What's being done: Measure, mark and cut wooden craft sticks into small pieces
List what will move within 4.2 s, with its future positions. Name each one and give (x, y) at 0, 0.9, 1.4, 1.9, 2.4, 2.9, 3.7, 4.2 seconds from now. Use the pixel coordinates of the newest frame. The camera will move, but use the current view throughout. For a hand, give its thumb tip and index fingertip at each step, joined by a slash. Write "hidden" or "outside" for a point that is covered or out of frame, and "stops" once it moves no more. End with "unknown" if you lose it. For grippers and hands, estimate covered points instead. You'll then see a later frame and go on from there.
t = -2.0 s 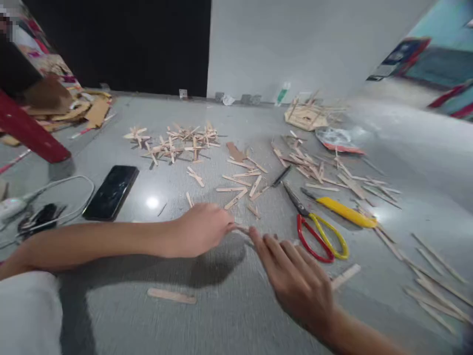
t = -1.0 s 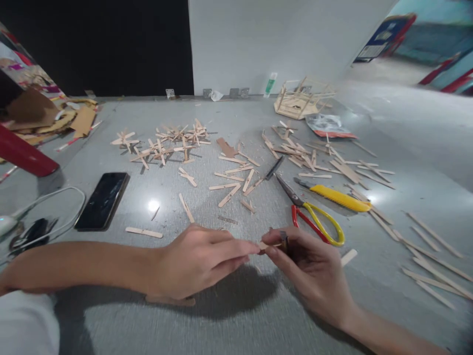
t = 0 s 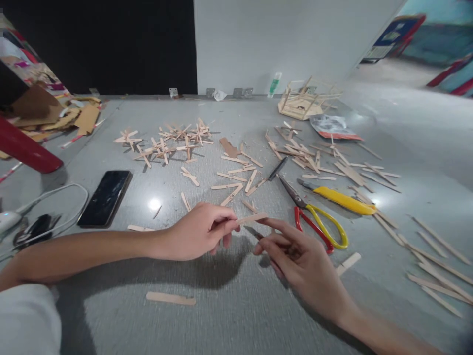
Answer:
notched wooden craft stick: (248, 219) (248, 225) (250, 227) (253, 235) (250, 241) (251, 240) (249, 234) (251, 239)
slim black and gold craft knife: (262, 239) (276, 248) (278, 251) (288, 243) (284, 248) (282, 246) (273, 238) (268, 235)
left hand: (240, 226)/(231, 245) (236, 231)/(227, 254) (245, 232)/(240, 252) (244, 236)/(239, 254) (243, 245)/(232, 256) (240, 246)/(222, 255) (239, 232)/(252, 234) (236, 241)/(255, 232)
right hand: (259, 237)/(252, 225) (262, 240)/(246, 233) (270, 244)/(248, 233) (266, 238)/(265, 243) (263, 243)/(267, 259) (261, 241)/(268, 258) (257, 234)/(273, 257) (255, 236)/(266, 258)

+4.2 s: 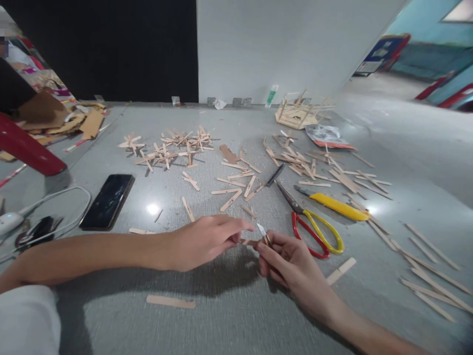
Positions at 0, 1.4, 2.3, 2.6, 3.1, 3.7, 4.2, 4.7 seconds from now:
wooden craft stick: (225, 191) (225, 191) (225, 191) (225, 191) (225, 191) (225, 191) (225, 191) (218, 202)
slim black and gold craft knife: (267, 239) (277, 240) (278, 242) (272, 243) (271, 244) (277, 248) (278, 245) (280, 241)
left hand: (236, 244)/(254, 235) (238, 237)/(233, 245) (244, 244)/(242, 253) (241, 249)/(241, 262) (244, 248)/(243, 259) (245, 238)/(236, 248) (214, 212)/(214, 213) (211, 209)/(211, 210)
right hand: (254, 239)/(265, 262) (261, 236)/(276, 259) (260, 241)/(272, 260) (246, 248)/(259, 250) (253, 242)/(257, 251) (258, 238)/(266, 259) (258, 234)/(271, 261) (262, 234)/(273, 258)

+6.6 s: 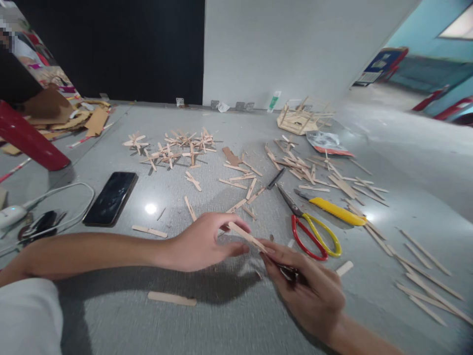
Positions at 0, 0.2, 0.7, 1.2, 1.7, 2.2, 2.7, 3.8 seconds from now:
notched wooden craft stick: (248, 237) (245, 240) (272, 227) (253, 247) (253, 252) (239, 235) (232, 255) (230, 258)
wooden craft stick: (231, 233) (253, 247) (238, 264) (236, 252) (234, 241) stops
slim black and gold craft knife: (287, 272) (292, 277) (305, 255) (310, 257) (310, 258) (257, 247) (246, 257) (241, 258)
left hand: (251, 246)/(253, 239) (251, 249)/(253, 253) (239, 271)/(235, 275) (256, 253)/(254, 258) (267, 260)/(248, 262) (236, 232)/(225, 239) (230, 245)/(216, 251) (229, 247)/(214, 249)
right hand: (268, 256)/(262, 255) (268, 259)/(263, 261) (289, 249)/(292, 244) (272, 247)/(271, 256) (273, 248)/(271, 260) (262, 248)/(249, 242) (258, 256)/(238, 247) (257, 260)/(243, 253)

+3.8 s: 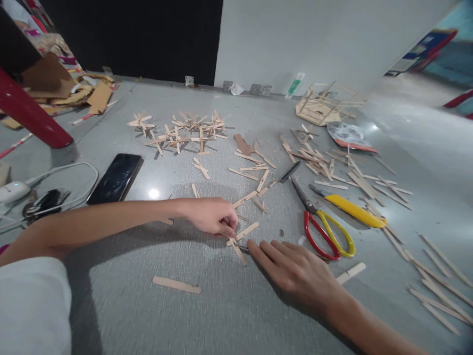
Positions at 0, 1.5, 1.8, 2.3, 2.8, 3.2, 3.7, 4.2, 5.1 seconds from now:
notched wooden craft stick: (237, 249) (250, 226) (250, 226) (249, 224) (250, 224) (250, 228) (250, 225) stops
slim black and gold craft knife: (248, 250) (259, 239) stops
left hand: (236, 239)/(221, 240) (244, 229)/(231, 230) (244, 229)/(230, 229) (244, 228)/(230, 228) (244, 229)/(230, 228) (244, 229)/(229, 228) (244, 227)/(231, 228) stops
right hand: (266, 254)/(251, 246) (288, 251)/(263, 231) stops

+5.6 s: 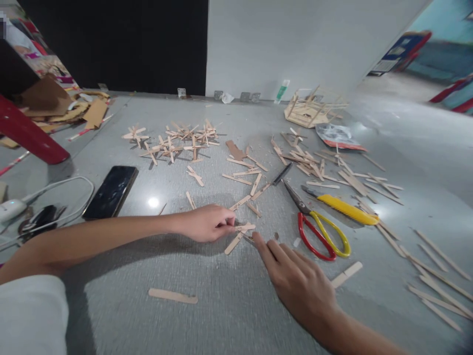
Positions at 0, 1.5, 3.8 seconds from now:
notched wooden craft stick: (242, 228) (243, 229) (272, 223)
slim black and gold craft knife: (251, 241) (248, 239) (344, 300)
left hand: (238, 231)/(226, 233) (240, 231)/(225, 234) (271, 236)/(254, 245)
right hand: (279, 249)/(256, 235) (277, 250)/(253, 233) (312, 280)/(293, 263)

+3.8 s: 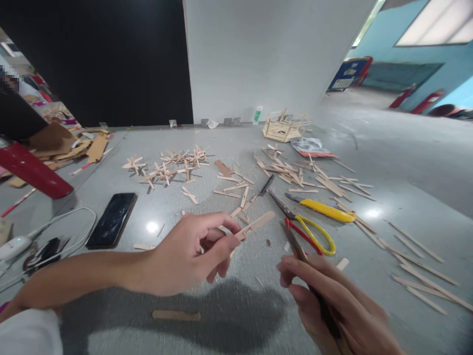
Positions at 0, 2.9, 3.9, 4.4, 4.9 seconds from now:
notched wooden craft stick: (250, 228) (250, 252) (229, 254) stops
slim black and gold craft knife: (314, 286) (312, 308) (281, 286) (277, 284) (274, 283)
left hand: (248, 238)/(239, 249) (241, 258)/(228, 274) (226, 244)/(218, 252) stops
right hand: (292, 274)/(272, 261) (282, 290)/(267, 280) (246, 262)/(241, 267) (244, 259)/(242, 272) (240, 258)/(240, 271)

